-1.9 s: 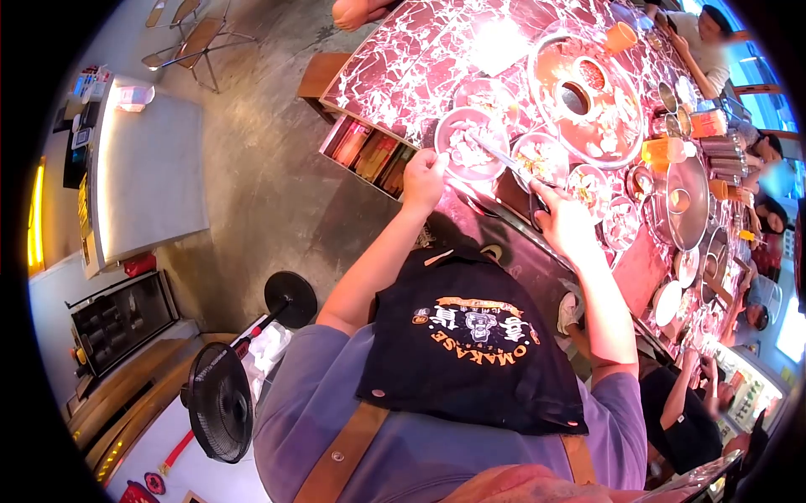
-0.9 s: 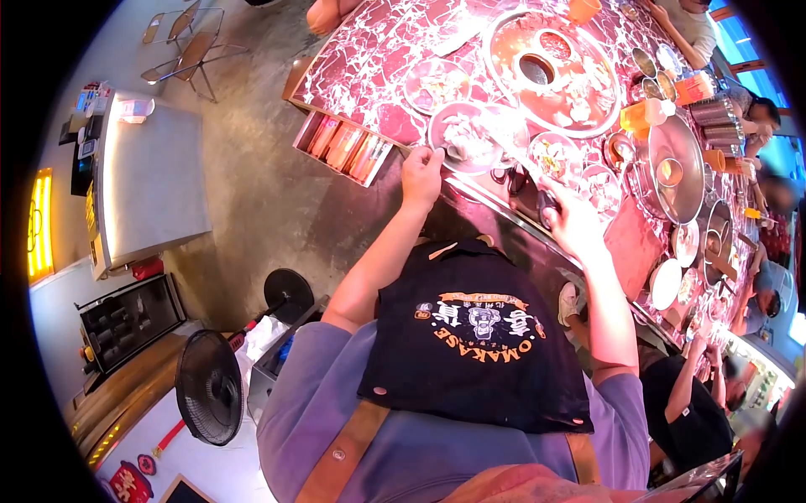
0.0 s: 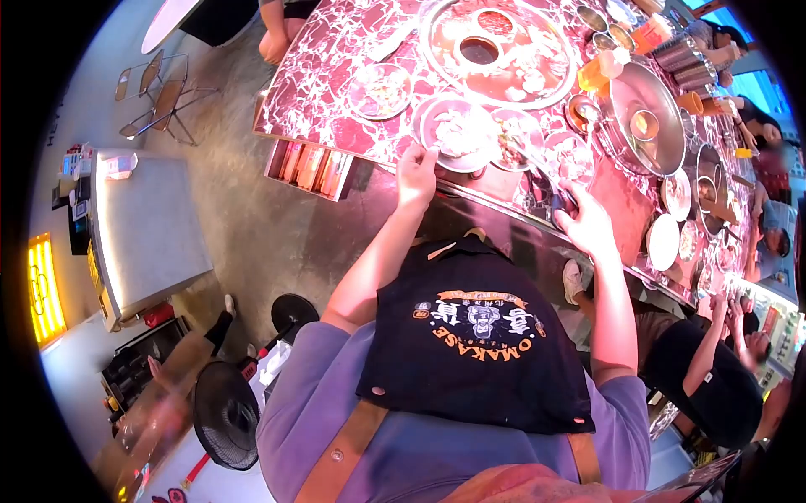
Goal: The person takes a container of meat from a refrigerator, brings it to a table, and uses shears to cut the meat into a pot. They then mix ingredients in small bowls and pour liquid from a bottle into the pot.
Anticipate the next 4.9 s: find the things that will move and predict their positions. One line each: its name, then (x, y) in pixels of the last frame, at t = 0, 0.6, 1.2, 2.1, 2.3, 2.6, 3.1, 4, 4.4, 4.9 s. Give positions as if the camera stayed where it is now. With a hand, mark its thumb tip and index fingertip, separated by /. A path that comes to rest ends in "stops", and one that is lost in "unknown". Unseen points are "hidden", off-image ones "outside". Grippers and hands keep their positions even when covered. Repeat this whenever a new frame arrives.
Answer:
metal bowl: (458, 136) (511, 146) (534, 156) (488, 145) (470, 143) (452, 140) (396, 143) (364, 135) (362, 135) (397, 132)
black-handled kitchen shears: (545, 174) (586, 194) (577, 192) (564, 171) (550, 169) (505, 169) (477, 146) (387, 139) (400, 101) (447, 138)
left hand: (433, 146)/(432, 160) (483, 156)/(483, 167) (509, 164)/(506, 176) (460, 158)/(457, 170) (442, 160)/(442, 173) (428, 158)/(430, 169) (377, 165)/(383, 176) (349, 158)/(352, 169) (347, 159)/(350, 171) (379, 153)/(379, 169)
right hand: (562, 212)/(565, 181) (597, 232)/(598, 202) (589, 226)/(591, 198) (582, 209)/(581, 178) (566, 212)/(566, 179) (539, 207)/(525, 177) (507, 181)/(498, 145) (423, 160)/(406, 133) (428, 131)/(426, 102) (487, 171)/(472, 138)

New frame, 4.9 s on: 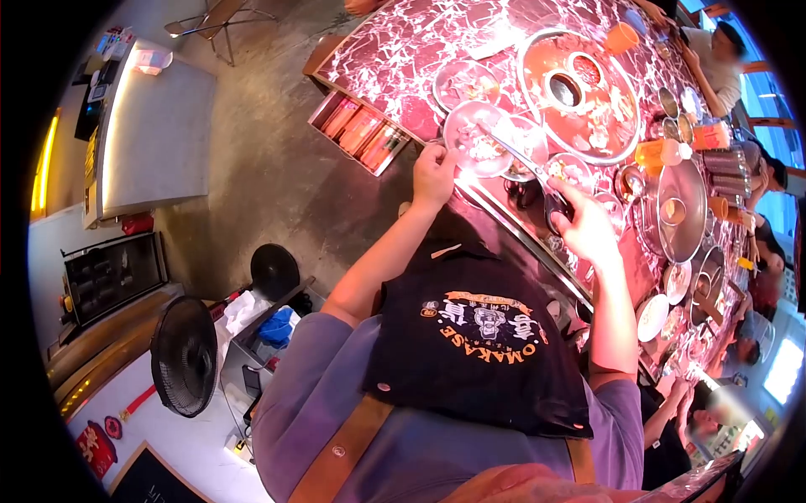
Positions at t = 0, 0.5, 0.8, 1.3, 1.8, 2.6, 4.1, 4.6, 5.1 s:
metal bowl: (480, 138) (507, 158) (510, 158) (487, 148) (537, 164) (602, 208) (537, 164) (475, 138) (432, 115)
black-handled kitchen shears: (534, 170) (544, 202) (552, 203) (543, 192) (586, 223) (619, 260) (573, 207) (560, 178) (513, 135)
left hand: (455, 151)/(449, 166) (473, 168)/(469, 177) (478, 168)/(475, 177) (456, 159)/(456, 169) (502, 172)/(497, 183) (568, 203)/(564, 212) (501, 171)/(499, 180) (448, 154)/(444, 165) (413, 133)/(412, 146)
right hand: (558, 214)/(557, 180) (555, 240)/(560, 212) (564, 243)/(567, 215) (557, 232)/(563, 201) (591, 264)/(597, 234) (614, 290)/(626, 266) (588, 243)/(588, 216) (569, 218)/(576, 186) (529, 169)/(528, 139)

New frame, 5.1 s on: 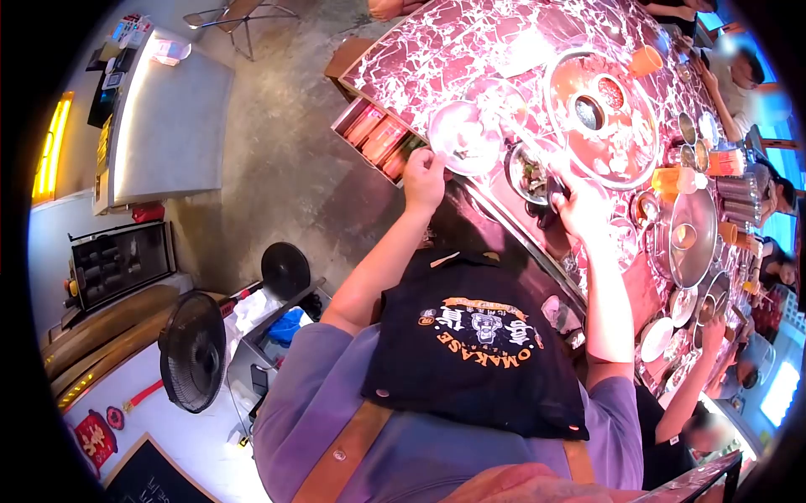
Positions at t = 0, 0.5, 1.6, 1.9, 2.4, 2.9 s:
metal bowl: (465, 138) (485, 135) (594, 226) (587, 235) (633, 310) (646, 310)
black-handled kitchen shears: (540, 162) (530, 182) (621, 274) (625, 277) (632, 337) (625, 290)
left hand: (442, 152)/(440, 165) (457, 147)/(451, 158) (552, 217)/(549, 224) (540, 223)/(535, 229) (615, 298)/(611, 302) (601, 301)/(595, 306)
right hand: (554, 197)/(555, 167) (553, 218)/(548, 184) (617, 307)/(627, 285) (618, 310)/(629, 290) (614, 363)/(631, 347) (614, 304)/(623, 296)

